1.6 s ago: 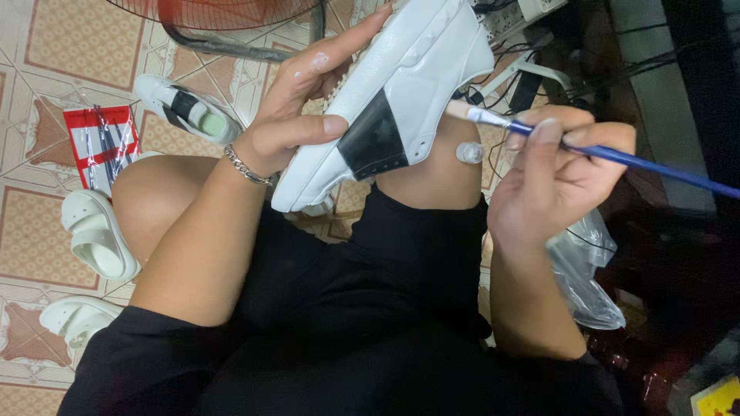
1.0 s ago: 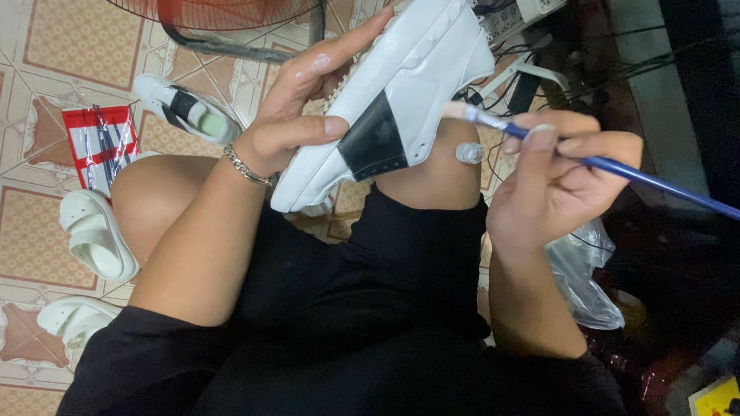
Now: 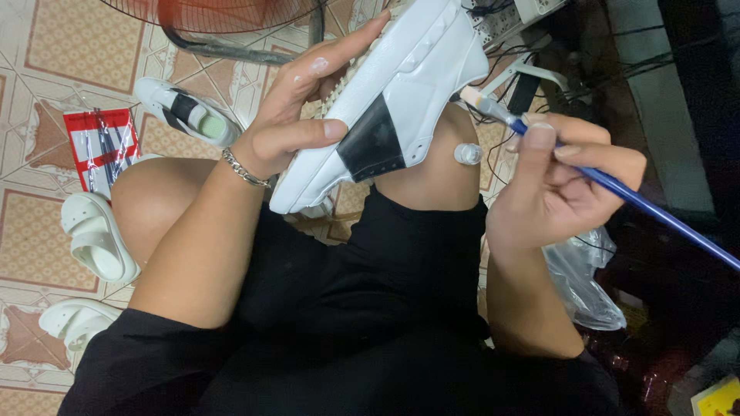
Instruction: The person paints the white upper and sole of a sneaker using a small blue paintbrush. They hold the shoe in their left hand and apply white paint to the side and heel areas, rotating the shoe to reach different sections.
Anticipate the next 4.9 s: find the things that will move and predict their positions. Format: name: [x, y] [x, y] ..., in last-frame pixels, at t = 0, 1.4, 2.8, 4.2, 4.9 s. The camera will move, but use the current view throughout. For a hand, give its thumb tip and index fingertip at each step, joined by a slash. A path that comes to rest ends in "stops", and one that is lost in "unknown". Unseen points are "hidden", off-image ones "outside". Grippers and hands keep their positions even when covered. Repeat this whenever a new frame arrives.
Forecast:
white sneaker with black band: [384, 107] [383, 109] [380, 107] [376, 101] outside
blue paintbrush: [607, 181] [595, 209] [606, 215] [592, 209] [632, 185]
left hand: [340, 134]/[378, 27] [346, 137]/[379, 30] [348, 139]/[379, 33] [349, 131]/[373, 27] [243, 13]/outside
right hand: [544, 132]/[567, 157] [516, 141]/[549, 164] [526, 137]/[552, 167] [501, 149]/[527, 170] [597, 148]/[622, 169]

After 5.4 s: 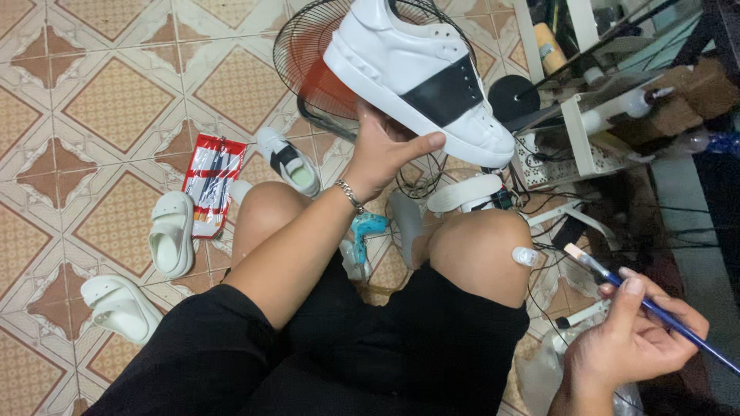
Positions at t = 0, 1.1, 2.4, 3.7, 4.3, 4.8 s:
white sneaker with black band: [416, 83] [432, 124] [433, 114] [421, 119] stops
blue paintbrush: [659, 312] [666, 322] [663, 226] [519, 178] [510, 175] [510, 178]
left hand: [436, 134]/[392, 85] [441, 140]/[426, 104] [462, 157]/[431, 123] [440, 147]/[387, 132] stops
right hand: [638, 279]/[661, 301] [576, 265]/[598, 274] [626, 183]/[642, 199] [477, 148]/[493, 160] stops

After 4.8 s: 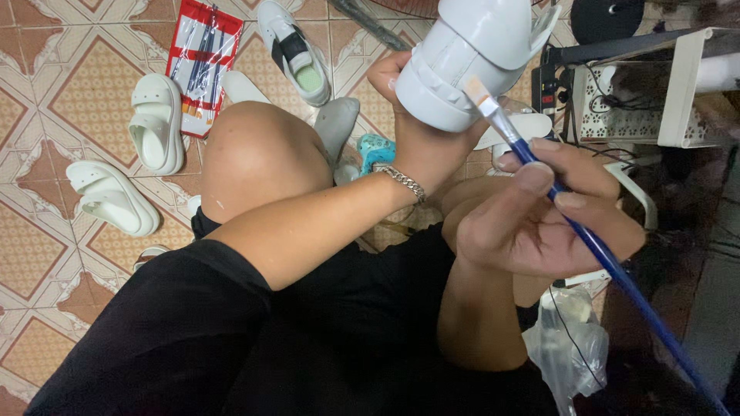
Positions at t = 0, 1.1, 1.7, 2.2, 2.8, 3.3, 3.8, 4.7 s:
blue paintbrush: [598, 245] [621, 230] [626, 230] [623, 225] [621, 232] [622, 238] [607, 236] [629, 235]
right hand: [555, 166]/[570, 199] [570, 157]/[585, 182] [574, 147]/[591, 175] [573, 156]/[591, 180] [566, 149]/[582, 178] [560, 151]/[580, 179] [553, 162]/[573, 189] [570, 155]/[589, 182]

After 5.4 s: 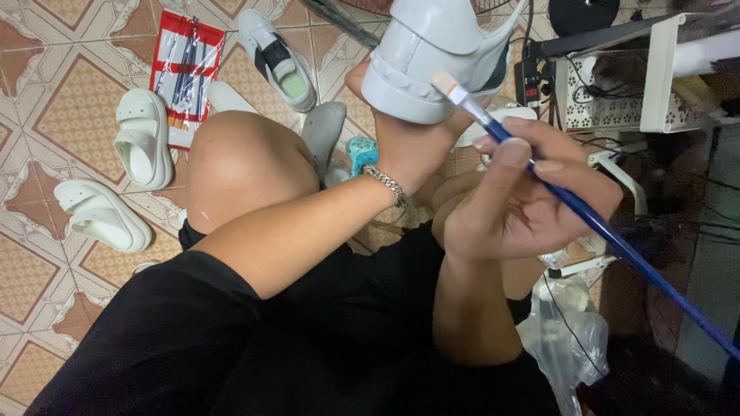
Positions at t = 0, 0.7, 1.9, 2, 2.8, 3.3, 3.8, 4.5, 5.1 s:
white sneaker with black band: [437, 55] [452, 47] [484, 77] [489, 82] [479, 67] [462, 63] [459, 64] [458, 71] [460, 73]
blue paintbrush: [590, 216] outside [706, 404] outside [648, 330] [571, 250] [554, 244] [550, 257] [579, 253]
left hand: [475, 99]/[389, 70] [488, 96]/[452, 36] [488, 123]/[469, 62] [490, 132]/[472, 69] [496, 124]/[468, 78] [485, 116]/[455, 81] [488, 116]/[453, 77] [496, 122]/[464, 83] [495, 123]/[464, 81]
right hand: [530, 147]/[553, 174] outside [603, 297]/[626, 295] [609, 305]/[638, 307] [559, 205]/[571, 230] [492, 148]/[510, 173] [481, 143]/[495, 164] [488, 146]/[501, 170] [522, 151]/[533, 177]

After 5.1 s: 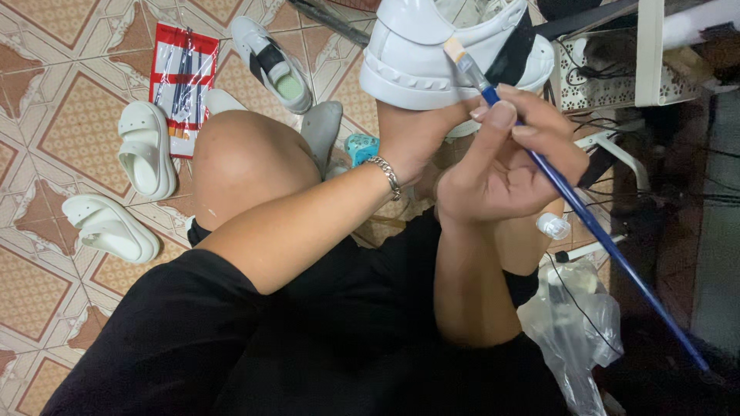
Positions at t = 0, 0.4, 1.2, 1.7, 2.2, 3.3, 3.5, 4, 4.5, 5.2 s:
blue paintbrush: [576, 203] [598, 195] [577, 207] [571, 214] [561, 212] [565, 207] [565, 206] [570, 199] [575, 161] [569, 179]
left hand: [488, 99]/[455, 61] [492, 103]/[460, 63] [488, 100]/[458, 58] [486, 96]/[454, 51] [480, 99]/[451, 59] [480, 92]/[444, 49] [481, 91]/[444, 49] [477, 93]/[445, 62] stops
right hand: [514, 111]/[527, 135] [529, 105]/[543, 127] [509, 111]/[521, 135] [500, 114]/[514, 135] [475, 111]/[488, 131] [496, 106]/[505, 126] [487, 105]/[498, 128] [488, 110]/[503, 130] [491, 101]/[520, 121] [475, 98]/[510, 102]

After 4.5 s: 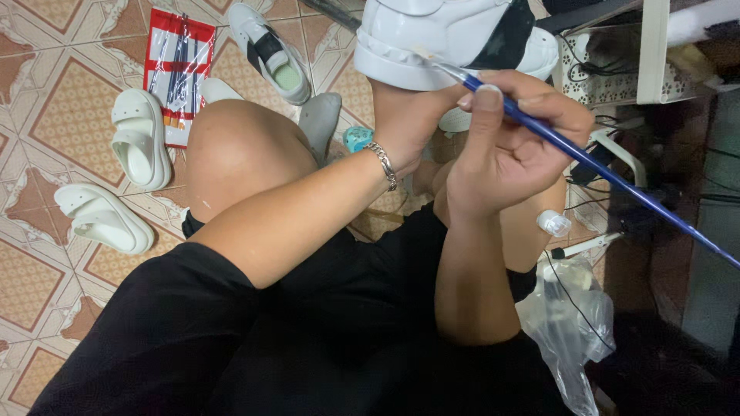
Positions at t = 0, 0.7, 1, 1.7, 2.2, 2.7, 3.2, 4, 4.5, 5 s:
white sneaker with black band: [451, 39] [449, 40] [451, 43] [449, 40] [451, 39] [451, 39] [457, 35] [464, 37] [464, 37] outside
blue paintbrush: [584, 158] [577, 177] [563, 174] [565, 183] [577, 194] [560, 192] [594, 205] [576, 185] [588, 182] [630, 223]
left hand: [480, 81]/[443, 49] [482, 82]/[446, 52] [485, 82]/[451, 53] [479, 85]/[442, 45] [483, 84]/[440, 39] [483, 85]/[443, 42] [488, 87]/[453, 45] [492, 90]/[462, 45] [495, 91]/[466, 39] [480, 51]/outside
right hand: [499, 95]/[527, 115] [482, 91]/[518, 96] [469, 101]/[509, 107] [490, 101]/[521, 115] [486, 101]/[508, 113] [485, 107]/[514, 125] [511, 102]/[531, 120] [519, 96]/[535, 122] [547, 98]/[557, 127] [617, 144]/[640, 171]

